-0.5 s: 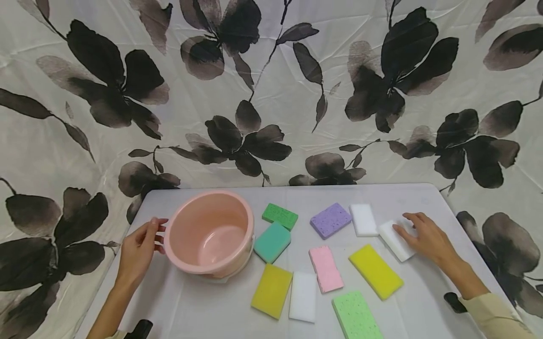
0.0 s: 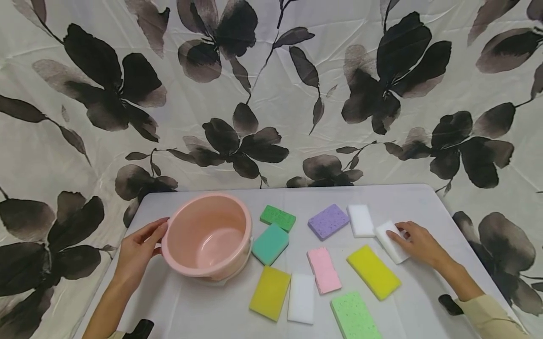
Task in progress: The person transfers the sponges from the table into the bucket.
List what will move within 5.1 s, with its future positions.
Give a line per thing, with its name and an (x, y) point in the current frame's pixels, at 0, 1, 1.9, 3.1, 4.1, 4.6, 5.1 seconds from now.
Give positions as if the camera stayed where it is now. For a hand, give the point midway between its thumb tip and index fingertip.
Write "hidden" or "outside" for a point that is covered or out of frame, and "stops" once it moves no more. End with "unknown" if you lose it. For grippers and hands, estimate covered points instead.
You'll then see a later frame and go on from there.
white sponge: (393, 242) (385, 226) (364, 211) (308, 195) (255, 201) (233, 213) (221, 226)
right hand: (383, 230) (380, 214) (361, 200) (305, 184) (251, 189) (229, 201) (215, 213)

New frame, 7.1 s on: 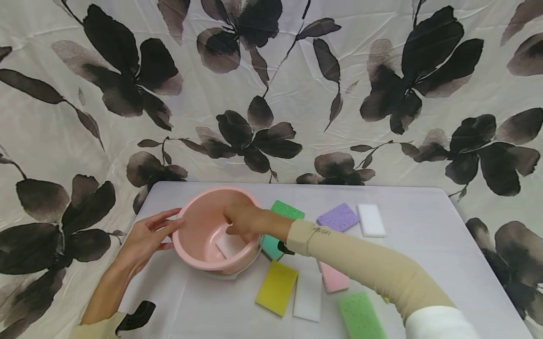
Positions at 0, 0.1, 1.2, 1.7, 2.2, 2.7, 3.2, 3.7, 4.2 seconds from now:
right hand: (223, 228) (221, 225) (249, 196) (264, 193) (270, 199) (273, 206) (278, 210) (283, 206) (282, 199)

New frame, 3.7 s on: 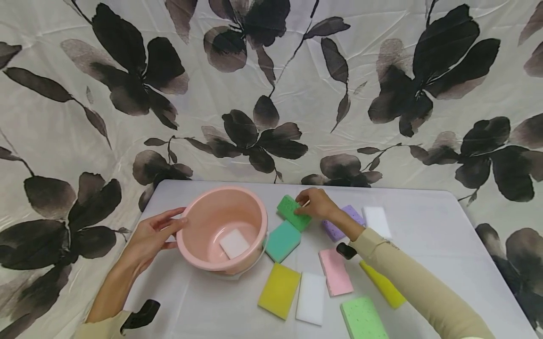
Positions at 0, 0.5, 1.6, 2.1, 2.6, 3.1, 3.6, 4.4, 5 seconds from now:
small green sponge: (294, 213) (292, 206) (274, 190) (256, 200) (240, 212) (229, 225) (221, 239) (224, 248) (228, 251)
right hand: (288, 207) (287, 200) (270, 185) (252, 192) (236, 204) (225, 216) (217, 231) (219, 241) (225, 240)

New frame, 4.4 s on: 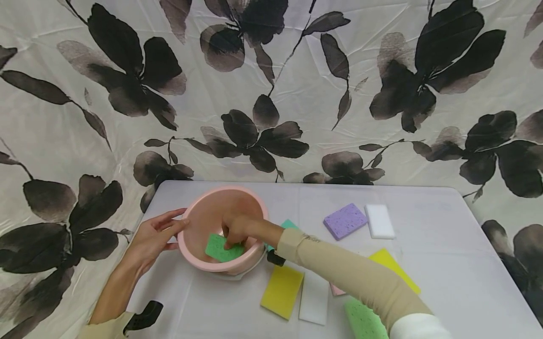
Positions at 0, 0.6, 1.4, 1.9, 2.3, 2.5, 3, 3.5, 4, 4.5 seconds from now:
teal sponge: (287, 227) (287, 227) (287, 227) (287, 227) (287, 227) (287, 227) (287, 227) (287, 227) (287, 227) (284, 245)
right hand: (220, 242) (226, 241) (219, 233) (224, 216) (237, 206) (246, 201) (265, 198) (274, 206) (279, 216) (281, 226)

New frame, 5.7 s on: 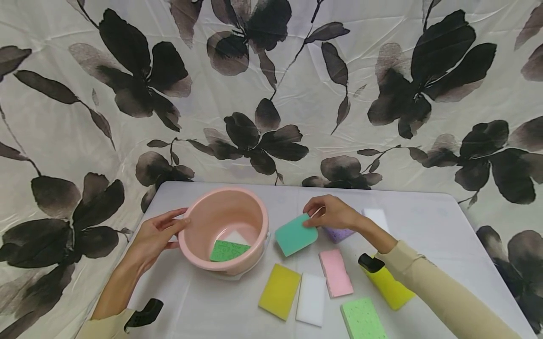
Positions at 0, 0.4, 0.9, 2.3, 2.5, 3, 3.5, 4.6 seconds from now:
teal sponge: (296, 234) (304, 227) (307, 215) (254, 203) (247, 205) (233, 211) (225, 219) (223, 236)
right hand: (297, 219) (305, 211) (309, 199) (263, 189) (256, 191) (241, 196) (231, 202) (227, 217)

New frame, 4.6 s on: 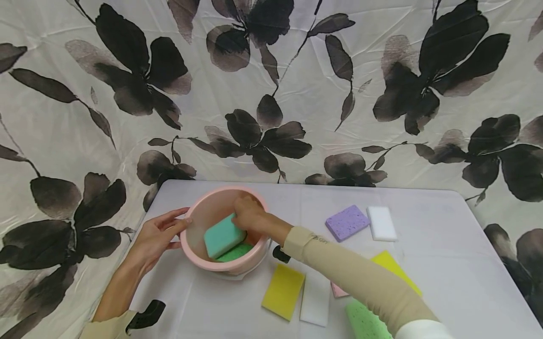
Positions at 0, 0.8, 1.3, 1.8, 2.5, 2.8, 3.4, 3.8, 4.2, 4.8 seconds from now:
right hand: (229, 216) (230, 220) (226, 216) (232, 209) (255, 208) (264, 214) (271, 237) (272, 253) (272, 265) (274, 273)

